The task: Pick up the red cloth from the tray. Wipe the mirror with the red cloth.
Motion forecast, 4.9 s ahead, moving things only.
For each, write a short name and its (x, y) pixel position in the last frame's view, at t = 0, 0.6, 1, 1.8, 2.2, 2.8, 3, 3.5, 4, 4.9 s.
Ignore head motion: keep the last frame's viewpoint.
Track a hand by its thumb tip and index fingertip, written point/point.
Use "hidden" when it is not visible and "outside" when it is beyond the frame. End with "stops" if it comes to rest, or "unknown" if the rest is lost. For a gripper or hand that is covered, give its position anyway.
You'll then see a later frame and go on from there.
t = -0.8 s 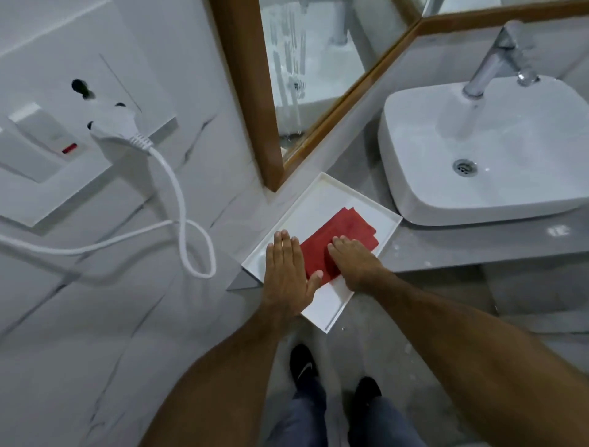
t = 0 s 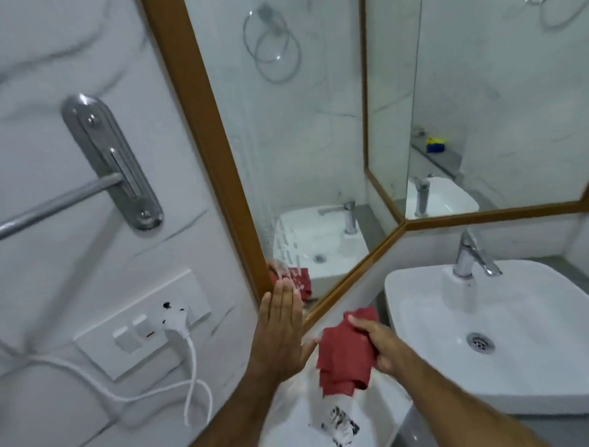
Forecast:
red cloth: (347, 353) (338, 19) outside outside outside outside (240, 14) (265, 54) (280, 160) (284, 190)
left hand: (319, 336)/(293, 293) outside outside outside outside (184, 34)/outside (198, 70)/outside (221, 125)/outside (238, 185)/(175, 34) (279, 245)/(223, 171)
right hand: (344, 328)/(344, 334) outside outside outside outside outside (196, 23)/outside (229, 73)/(220, 23) (262, 186)/(238, 153) (258, 207)/(257, 173)

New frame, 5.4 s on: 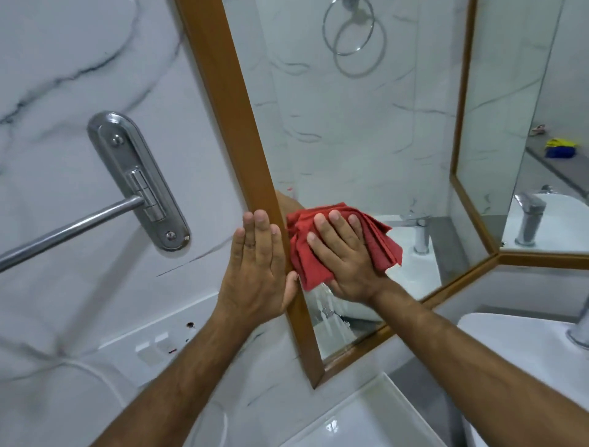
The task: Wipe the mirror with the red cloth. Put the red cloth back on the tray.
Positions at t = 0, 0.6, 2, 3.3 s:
red cloth: (341, 243) (341, 262) (349, 322) outside
left hand: (295, 260)/(266, 214) (295, 287)/(276, 244) (297, 319)/(285, 285) outside
right hand: (311, 256)/(309, 223) (306, 274)/(312, 238) (333, 329)/(322, 310) outside

